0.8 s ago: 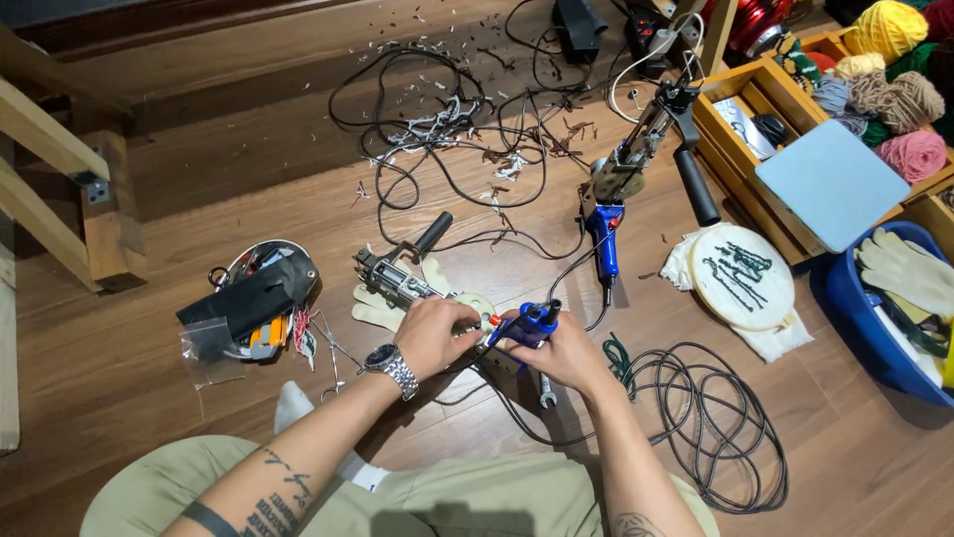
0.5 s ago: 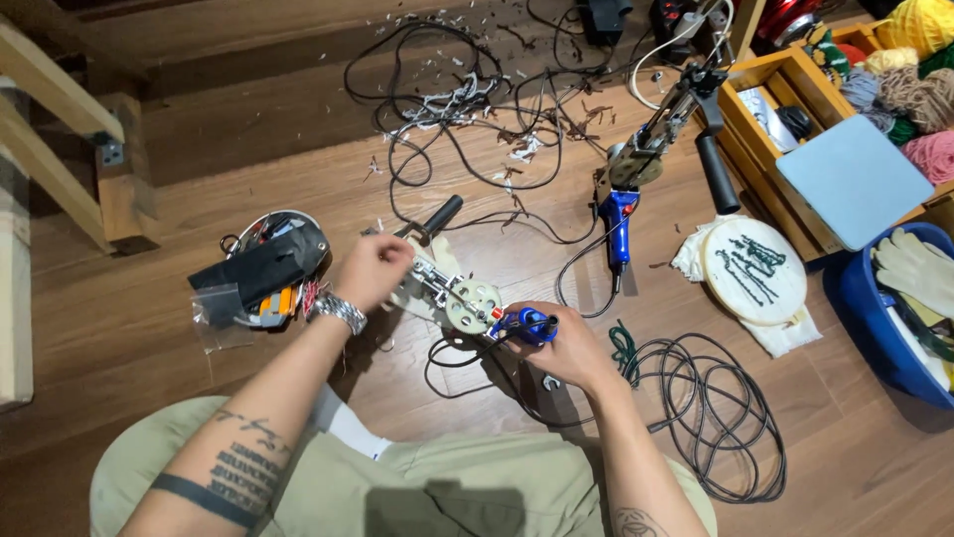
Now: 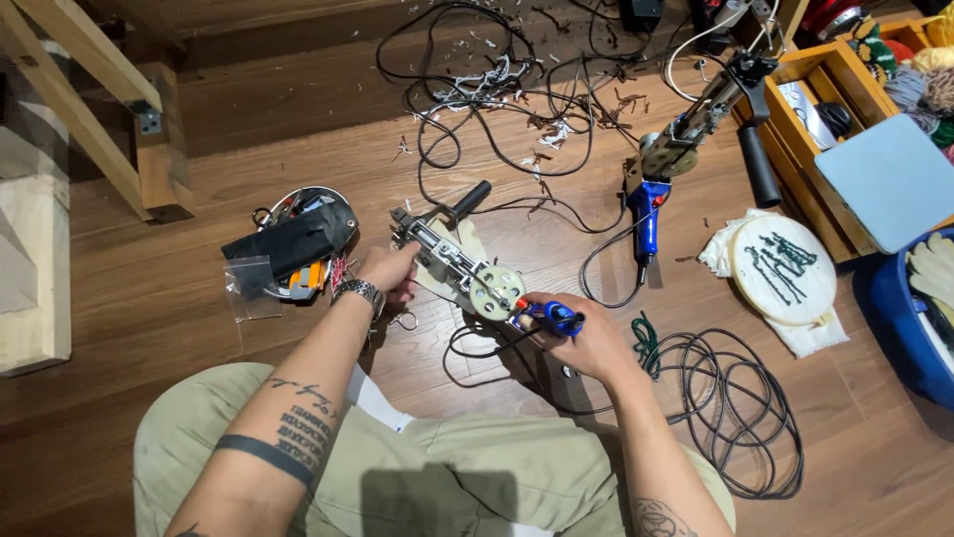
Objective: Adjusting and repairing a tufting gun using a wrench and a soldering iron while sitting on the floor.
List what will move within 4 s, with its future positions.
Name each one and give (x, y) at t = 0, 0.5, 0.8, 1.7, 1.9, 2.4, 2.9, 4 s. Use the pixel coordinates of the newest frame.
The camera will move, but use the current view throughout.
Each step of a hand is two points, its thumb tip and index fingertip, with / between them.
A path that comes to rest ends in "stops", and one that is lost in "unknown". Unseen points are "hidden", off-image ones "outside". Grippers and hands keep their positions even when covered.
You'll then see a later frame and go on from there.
tufting gun with blue handle: (492, 291) (479, 296) (479, 299) (445, 201) (445, 204) (464, 226) (465, 239) (464, 240)
left hand: (419, 248)/(416, 270) (411, 256)/(410, 243) (421, 226)/(421, 235) (399, 49)/(414, 71) (414, 71)/(417, 71) (477, 141)/(465, 115) (474, 165)/(460, 144) (414, 165)/(426, 151)
right hand: (532, 332)/(525, 300) (523, 345)/(517, 317) (520, 361)/(507, 322) (457, 296)/(455, 267) (457, 297)/(456, 269) (486, 328)/(463, 293) (492, 339)/(458, 296) (459, 309)/(487, 313)

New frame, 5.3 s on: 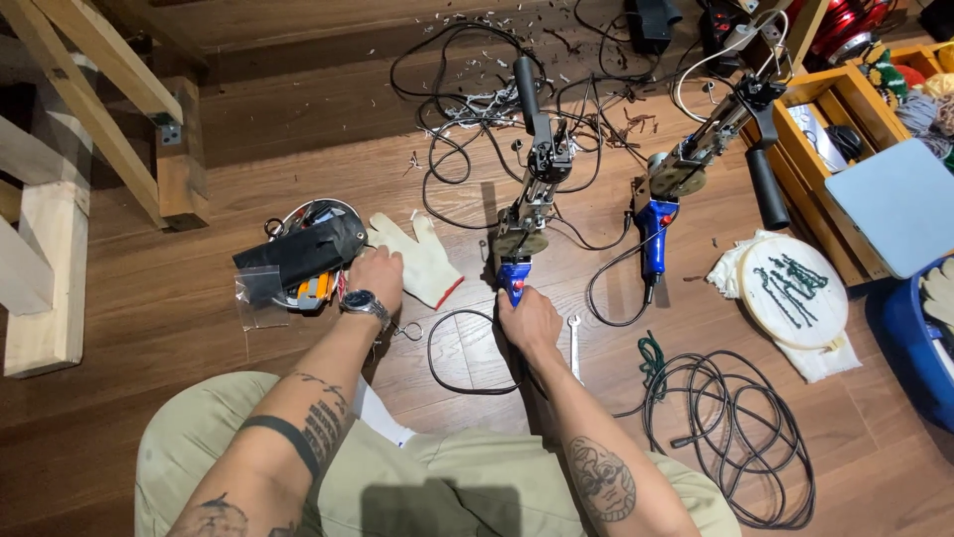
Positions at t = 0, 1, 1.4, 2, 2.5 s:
left hand: (394, 277)/(394, 268) (487, 322)/(488, 310) (497, 315)/(494, 308) (568, 307)/(550, 319) (617, 283)/(591, 261)
right hand: (505, 293)/(519, 306) (488, 297)/(517, 289) (539, 306)/(531, 277) (614, 267)/(608, 256) (635, 231)/(642, 241)

